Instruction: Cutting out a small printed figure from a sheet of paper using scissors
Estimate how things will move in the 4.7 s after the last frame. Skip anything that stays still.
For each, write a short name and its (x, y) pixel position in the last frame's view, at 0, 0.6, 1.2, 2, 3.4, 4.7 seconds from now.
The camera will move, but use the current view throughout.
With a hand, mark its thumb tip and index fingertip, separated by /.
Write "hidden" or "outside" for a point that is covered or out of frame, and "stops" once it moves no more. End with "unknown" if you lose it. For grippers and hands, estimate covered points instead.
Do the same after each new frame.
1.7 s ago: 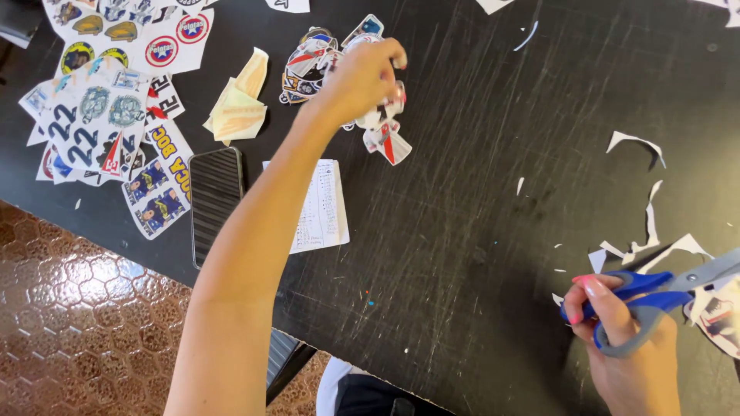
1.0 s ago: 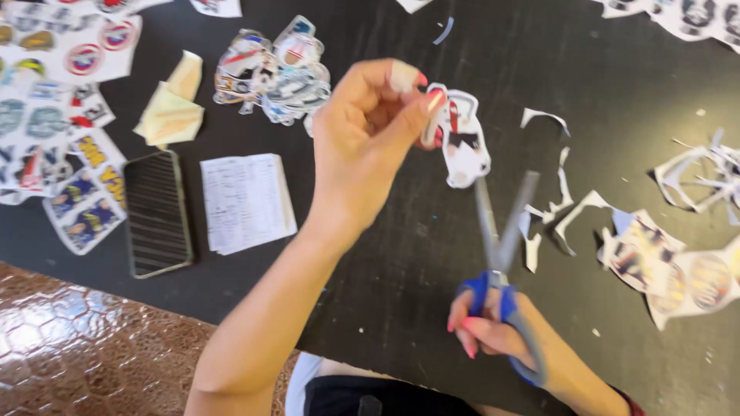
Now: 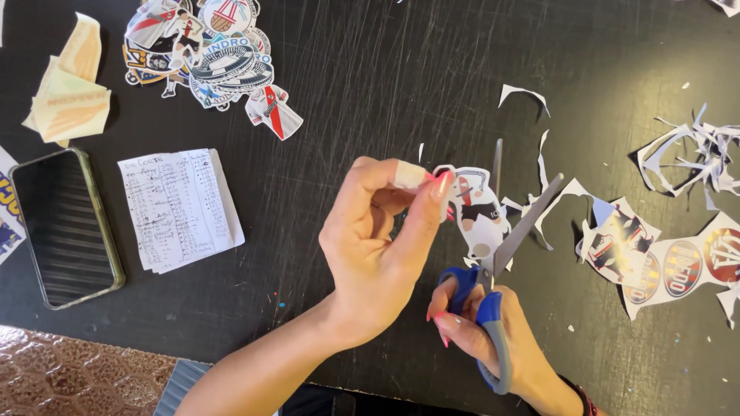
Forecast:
blue and gray scissors: (487, 274) (492, 267) (507, 265) (503, 266) (497, 259) (498, 262)
soccer player paper cutout: (475, 211) (515, 182) (480, 192) (483, 196) (506, 172) (523, 173)
left hand: (441, 191)/(424, 181) (480, 223)/(478, 216) (488, 234)/(492, 238) (491, 237)/(486, 247) (488, 223)/(485, 245) (490, 221)/(492, 250)
right hand: (439, 317)/(434, 321) (444, 303)/(440, 314) (456, 302)/(451, 322) (452, 298)/(459, 320) (451, 291)/(468, 328) (453, 295)/(469, 330)

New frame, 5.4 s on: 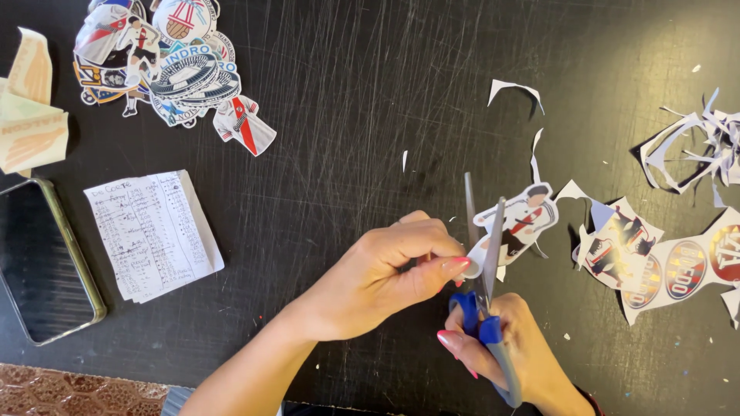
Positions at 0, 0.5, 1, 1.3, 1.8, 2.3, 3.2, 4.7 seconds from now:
blue and gray scissors: (482, 295) (484, 296) (488, 292) (486, 292) (489, 296) (467, 299) (484, 297) (505, 287)
soccer player paper cutout: (516, 228) (512, 229) (504, 215) (505, 216) (505, 224) (460, 237) (477, 246) (494, 254)
left hand: (457, 266)/(458, 284) (456, 267)/(456, 289) (471, 271)/(472, 293) (474, 270)/(475, 294) (471, 274)/(470, 304) (440, 236)/(433, 257) (452, 249)/(453, 271) (464, 254)/(451, 274)
right hand: (440, 333)/(468, 356) (446, 338)/(479, 365) (436, 335)/(449, 360) (433, 326)/(449, 359) (440, 327)/(458, 358) (432, 342)/(456, 364) (434, 337)/(451, 364) (467, 362)/(474, 377)

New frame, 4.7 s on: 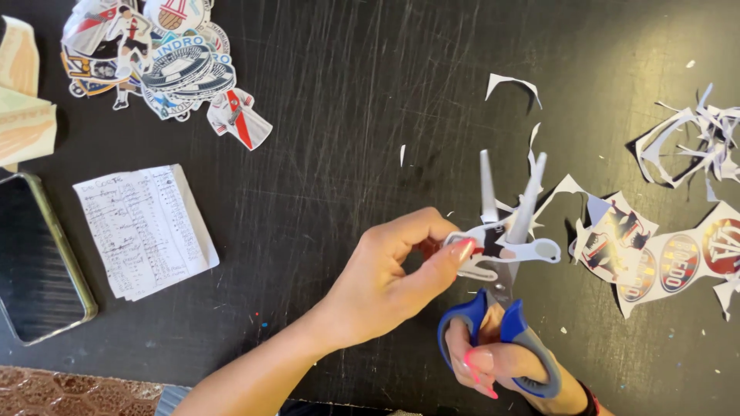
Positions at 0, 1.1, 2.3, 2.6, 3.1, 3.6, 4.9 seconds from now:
blue and gray scissors: (504, 281) (496, 289) (492, 290) (485, 290) (497, 279) (494, 284) (513, 281)
soccer player paper cutout: (495, 247) (497, 279) (504, 277) (502, 273) (505, 272) (486, 284) (498, 290)
left hand: (464, 247)/(452, 268) (474, 270)/(471, 307) (486, 289)/(483, 329) (484, 287)/(488, 322) (483, 287)/(489, 309) (469, 287)/(459, 314) (477, 296)/(479, 309)
right hand: (468, 356)/(474, 371) (442, 332)/(448, 335) (441, 328)/(468, 364) (446, 325)/(464, 364) (453, 316)/(465, 347) (445, 347)/(464, 366) (453, 322)/(485, 318)

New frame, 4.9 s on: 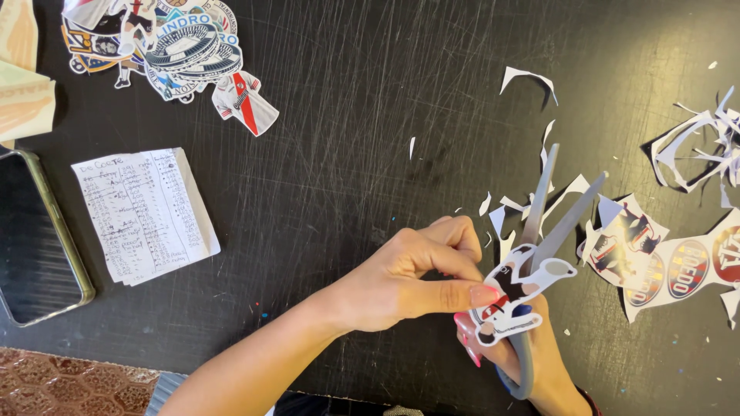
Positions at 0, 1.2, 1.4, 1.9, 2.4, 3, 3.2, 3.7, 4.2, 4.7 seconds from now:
blue and gray scissors: (521, 281) (613, 258) (620, 272) (485, 276) (488, 283) (491, 282) (485, 277) (489, 278) stops
soccer player paper cutout: (511, 291) (480, 270) (481, 274) (482, 254) (490, 268) (484, 273) (479, 265) (486, 270) (494, 274) (496, 280)
left hand: (489, 297)/(489, 309) (462, 267)/(455, 277) (473, 274)/(465, 278) (466, 231)/(443, 272) (474, 259)/(440, 292) (470, 244)/(440, 293) (465, 247)/(438, 287) (472, 258)/(451, 294) (475, 262)/(460, 296) (477, 260)/(452, 307)
right hand: (459, 320)/(491, 318) (547, 291)/(533, 318) (512, 280)/(514, 299) (436, 324)/(441, 342) (429, 327)/(439, 335) (436, 323)/(449, 333) (437, 330)/(445, 314) (442, 323)/(455, 335) (440, 326)/(453, 344) (439, 327)/(453, 350)

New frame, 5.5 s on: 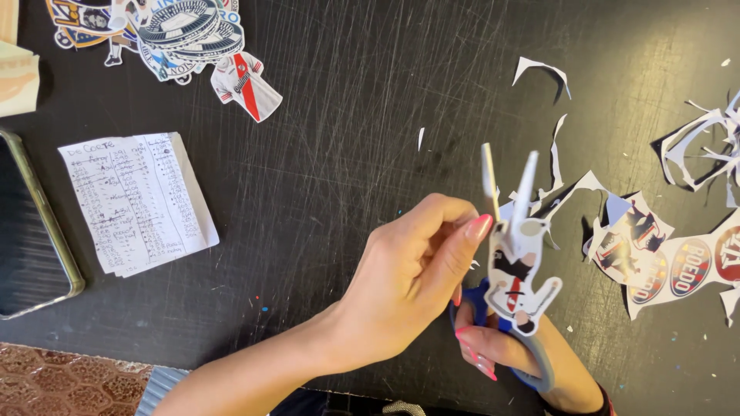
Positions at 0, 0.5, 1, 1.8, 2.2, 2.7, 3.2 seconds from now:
blue and gray scissors: (504, 275) (492, 270) (482, 274) (481, 269) (491, 269) (497, 259) (613, 254)
soccer player paper cutout: (516, 275) (503, 265) (502, 266) (502, 266) (498, 267) (497, 262) (496, 230)
left hand: (479, 233)/(476, 243) (474, 233)/(472, 245) (468, 239)/(467, 244) (471, 234)/(467, 244) (476, 230)/(468, 245) (474, 220)/(466, 234) (466, 207)/(467, 211)
right hand: (459, 331)/(464, 336) (447, 315)/(463, 315) (438, 322)/(465, 323) (440, 319)/(454, 333) (444, 310)/(458, 311) (446, 302)/(467, 335) (505, 253)/(512, 266)

